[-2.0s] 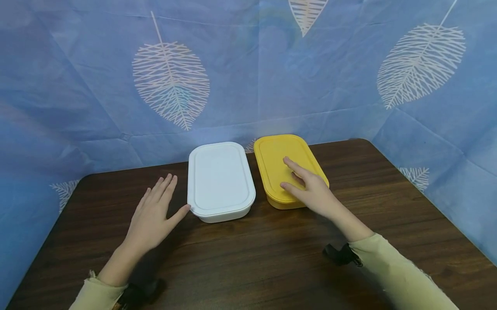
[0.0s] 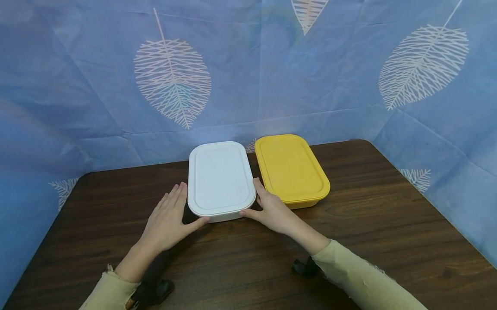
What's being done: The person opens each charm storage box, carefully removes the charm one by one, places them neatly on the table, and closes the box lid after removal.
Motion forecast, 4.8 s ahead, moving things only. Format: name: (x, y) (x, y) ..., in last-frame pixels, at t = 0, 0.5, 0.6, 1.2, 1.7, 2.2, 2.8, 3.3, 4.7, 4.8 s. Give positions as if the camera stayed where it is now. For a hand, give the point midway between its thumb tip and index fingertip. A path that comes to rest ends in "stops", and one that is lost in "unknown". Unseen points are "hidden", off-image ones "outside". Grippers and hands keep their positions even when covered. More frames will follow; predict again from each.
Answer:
white plastic lid: (221, 177) (221, 177) (221, 177) (221, 176) (222, 178) (222, 176) (214, 174) (201, 174) (171, 184) (170, 184)
right hand: (253, 194) (253, 194) (253, 193) (253, 192) (254, 194) (254, 192) (248, 192) (235, 186) (194, 188) (191, 189)

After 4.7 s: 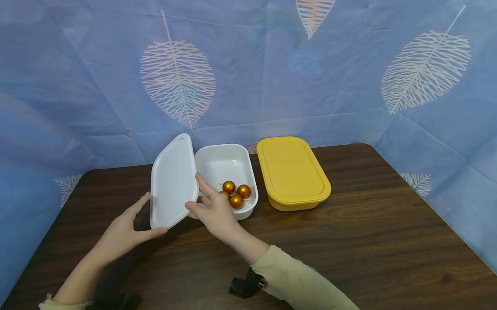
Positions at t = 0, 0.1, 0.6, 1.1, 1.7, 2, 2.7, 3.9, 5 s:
white plastic lid: (174, 183) (173, 182) (175, 183) (169, 184) (168, 182) (164, 180) (148, 190) (119, 195) (111, 202)
left hand: (162, 208) (163, 200) (175, 167) (178, 159) (175, 159) (166, 161) (133, 170) (88, 199) (74, 214)
right hand: (196, 187) (194, 188) (186, 189) (174, 191) (167, 195) (163, 198) (170, 214) (155, 224) (141, 227)

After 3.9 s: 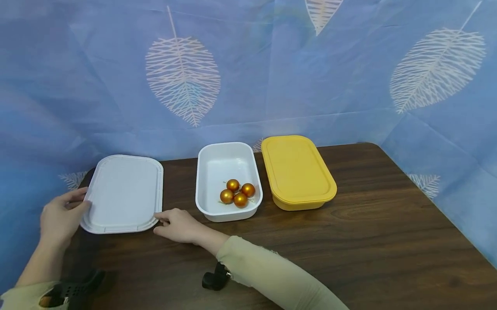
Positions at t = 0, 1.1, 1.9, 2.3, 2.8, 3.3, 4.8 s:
white plastic lid: (123, 193) (116, 200) (114, 201) stops
left hand: (93, 196) (80, 211) (77, 214) (75, 214) (88, 200) (152, 182) (236, 187)
right hand: (159, 222) (145, 224) (144, 228) (143, 229) (144, 223) (168, 212) (248, 182)

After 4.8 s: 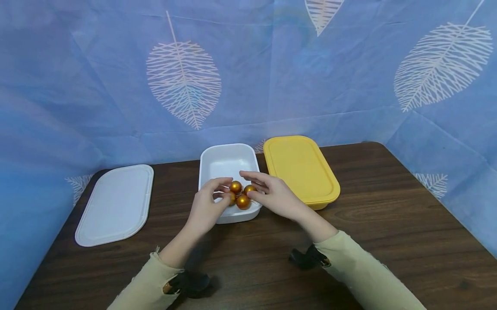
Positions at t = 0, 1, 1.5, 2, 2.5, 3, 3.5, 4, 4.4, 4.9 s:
left hand: (238, 188) (271, 192) (279, 192) (281, 187) (285, 189) stops
right hand: (249, 184) (289, 173) (306, 171) (317, 169) (327, 169) (332, 169) stops

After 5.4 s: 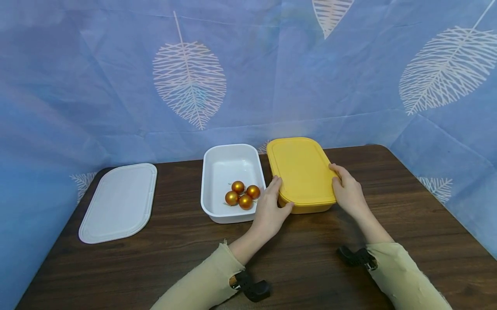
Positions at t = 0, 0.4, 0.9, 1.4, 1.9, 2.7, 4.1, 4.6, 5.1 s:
yellow plastic lid: (304, 171) (304, 171) (305, 170) (306, 164) (306, 160) (301, 154) (275, 158) (268, 155) (260, 153)
left hand: (293, 190) (292, 188) (293, 188) (291, 187) (290, 186) (280, 180) (282, 175) (287, 169) (274, 161)
right hand: (339, 169) (339, 168) (342, 168) (345, 162) (347, 161) (344, 159) (316, 163) (305, 164) (287, 168)

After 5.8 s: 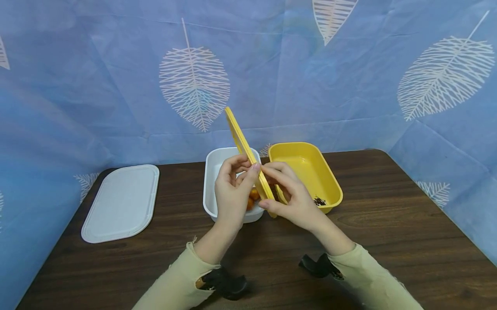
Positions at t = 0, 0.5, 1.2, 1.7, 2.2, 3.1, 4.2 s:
yellow plastic lid: (248, 155) (244, 157) (233, 157) (213, 158) (198, 163) (173, 184) (170, 189)
left hand: (258, 161) (248, 162) (222, 158) (192, 160) (171, 166) (145, 188) (143, 197)
right hand: (265, 184) (251, 191) (261, 182) (253, 187) (239, 198) (213, 205) (204, 209)

